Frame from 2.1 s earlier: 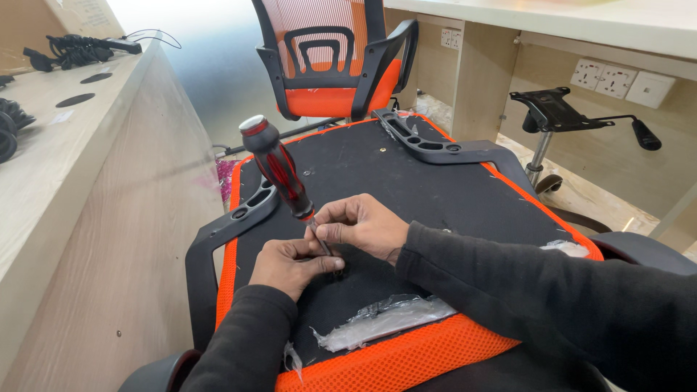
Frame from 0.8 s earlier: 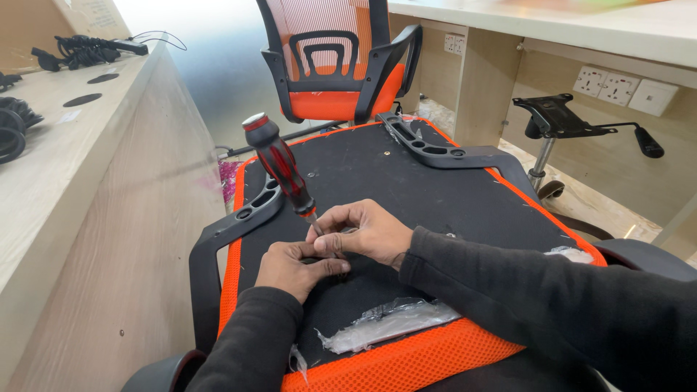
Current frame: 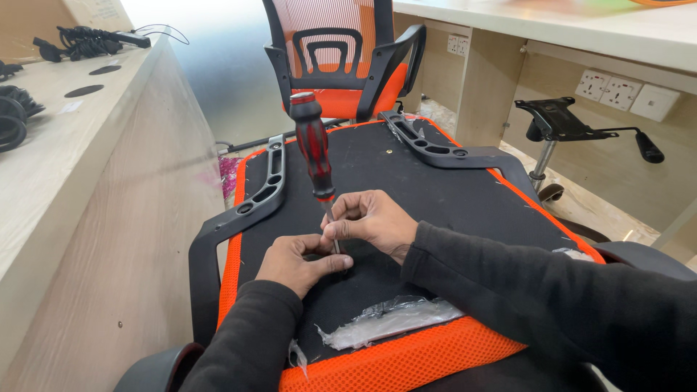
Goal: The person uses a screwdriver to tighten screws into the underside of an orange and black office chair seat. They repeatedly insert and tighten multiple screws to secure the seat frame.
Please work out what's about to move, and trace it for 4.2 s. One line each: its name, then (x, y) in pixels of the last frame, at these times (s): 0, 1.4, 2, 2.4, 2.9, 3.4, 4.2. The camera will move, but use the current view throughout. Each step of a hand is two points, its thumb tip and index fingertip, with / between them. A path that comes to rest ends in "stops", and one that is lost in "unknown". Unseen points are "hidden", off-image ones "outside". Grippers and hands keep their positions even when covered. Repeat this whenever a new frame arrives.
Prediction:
red and black screwdriver: (320, 177) (323, 174) (307, 185) (318, 177) (309, 185) (309, 179) (324, 177)
right hand: (329, 228)/(333, 226) (330, 212)/(323, 222) (327, 226)/(319, 226) (331, 223)/(326, 223) (326, 237)/(325, 230) (325, 231)/(321, 224) (329, 221)/(324, 222)

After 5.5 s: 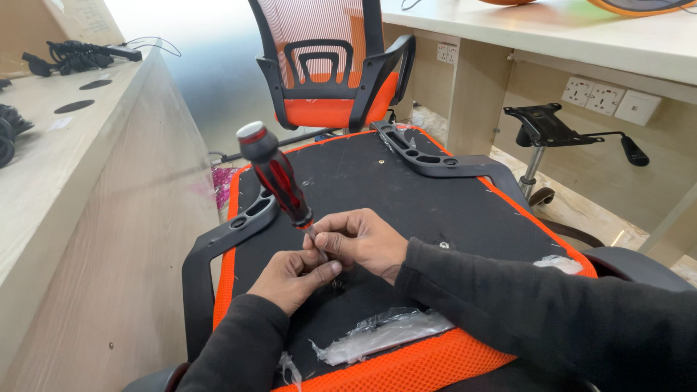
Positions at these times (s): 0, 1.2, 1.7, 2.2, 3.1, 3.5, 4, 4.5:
red and black screwdriver: (294, 205) (305, 203) (289, 204) (300, 199) (307, 194) (308, 188) (296, 203) (311, 253)
black bolt: (337, 283) (337, 284) (338, 281) (336, 281) (337, 283) (338, 285) (351, 287) (378, 296)
left hand: (337, 268)/(342, 272) (338, 272)/(338, 263) (334, 263)/(337, 257) (333, 264)/(339, 256) (339, 269)/(339, 262) (343, 271)/(336, 260) (345, 285)/(352, 276) (375, 301)/(375, 295)
right hand: (320, 238)/(311, 245) (317, 251)/(321, 241) (317, 240)/(307, 247) (320, 237)/(316, 245) (319, 235)/(317, 248) (318, 233)/(311, 236) (321, 231)/(316, 240) (348, 245)/(340, 243)

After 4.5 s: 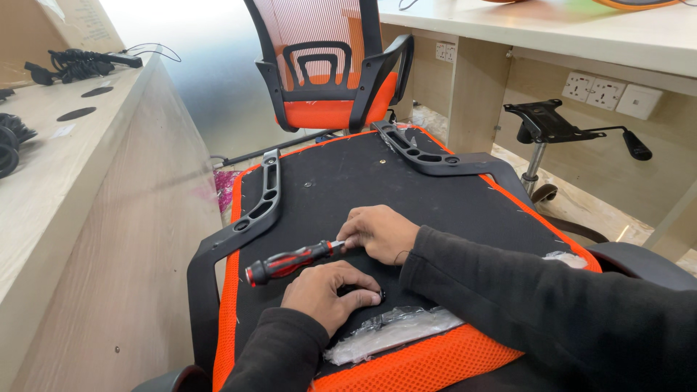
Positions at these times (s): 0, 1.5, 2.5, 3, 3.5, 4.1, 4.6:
red and black screwdriver: (311, 253) (294, 281) (301, 275) (294, 264) stops
black bolt: (379, 294) (352, 297) stops
black bolt: hidden hidden (330, 253) (333, 282) (340, 262) (335, 271) (331, 273)
left hand: (376, 299)/(376, 293) (324, 243)/(313, 219) (301, 283)/(302, 263) (295, 266)/(292, 257) (339, 301)/(332, 291) (336, 293)/(321, 303) (285, 247)/(282, 243)
right hand: (349, 244)/(341, 242) (328, 265)/(319, 257) (331, 258)/(324, 245) (331, 290)/(325, 286) (339, 267)/(336, 264) (335, 281)/(336, 272) (329, 292)/(338, 282)

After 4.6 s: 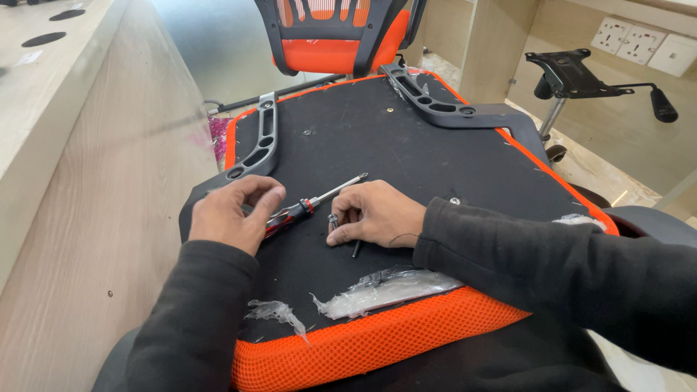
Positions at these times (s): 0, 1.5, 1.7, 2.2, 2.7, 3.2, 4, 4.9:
red and black screwdriver: (295, 211) (295, 211) (295, 211) (295, 211) (295, 211) (295, 211) (307, 195) (326, 119)
left hand: (284, 195)/(280, 192) (297, 226)/(290, 204) (297, 226)/(291, 205) (297, 225)/(290, 205) (298, 226)/(291, 205) (300, 227)/(291, 204) (295, 205)/(297, 178) (352, 251)/(332, 233)
right hand: (330, 245)/(340, 234) (334, 258)/(332, 233) (334, 255)/(344, 235) (332, 254)/(346, 235) (333, 254)/(345, 235) (334, 255)/(348, 235) (346, 201)/(338, 200) (325, 170)/(319, 174)

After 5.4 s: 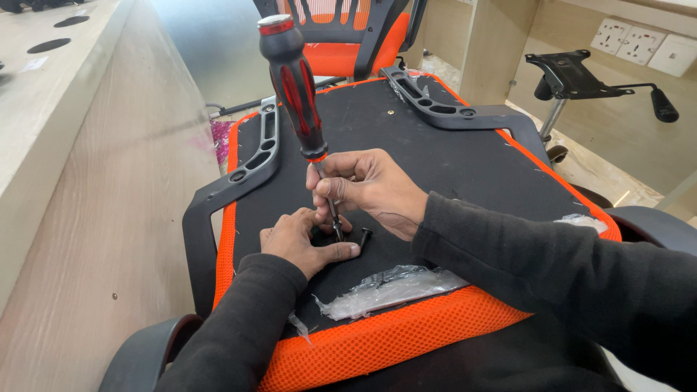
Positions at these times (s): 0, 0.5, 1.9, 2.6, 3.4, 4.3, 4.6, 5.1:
red and black screwdriver: (310, 135) (301, 146) (305, 153) (309, 148) (285, 158) (306, 154) stops
left hand: (358, 252)/(344, 235) (354, 248)/(340, 231) (341, 222)/(342, 212) (339, 223)/(339, 213) (335, 225)/(341, 219) (342, 220)/(348, 215) (339, 223)/(344, 218) (344, 227)/(344, 217)

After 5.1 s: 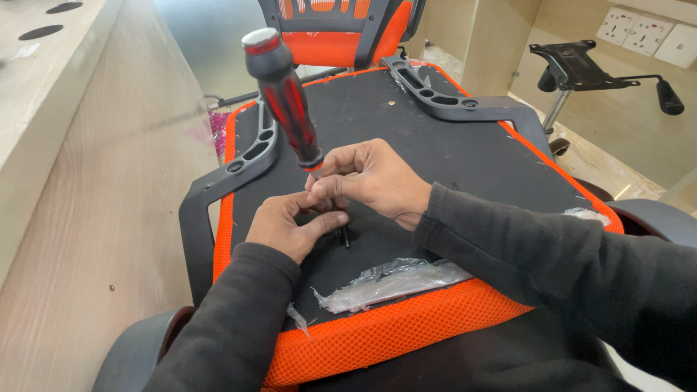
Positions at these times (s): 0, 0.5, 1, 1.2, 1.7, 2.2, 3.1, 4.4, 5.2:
red and black screwdriver: (306, 147) (307, 143) (308, 143) (305, 143) (302, 146) (302, 141) (303, 149) (302, 161) (283, 168)
right hand: (318, 185)/(316, 187) (320, 183)/(313, 186) (320, 181)/(313, 184) (321, 182)/(308, 185) (319, 181)/(314, 180) (320, 180)/(308, 181) (317, 186)/(317, 183) (321, 189)/(317, 183) (316, 190)/(299, 181)

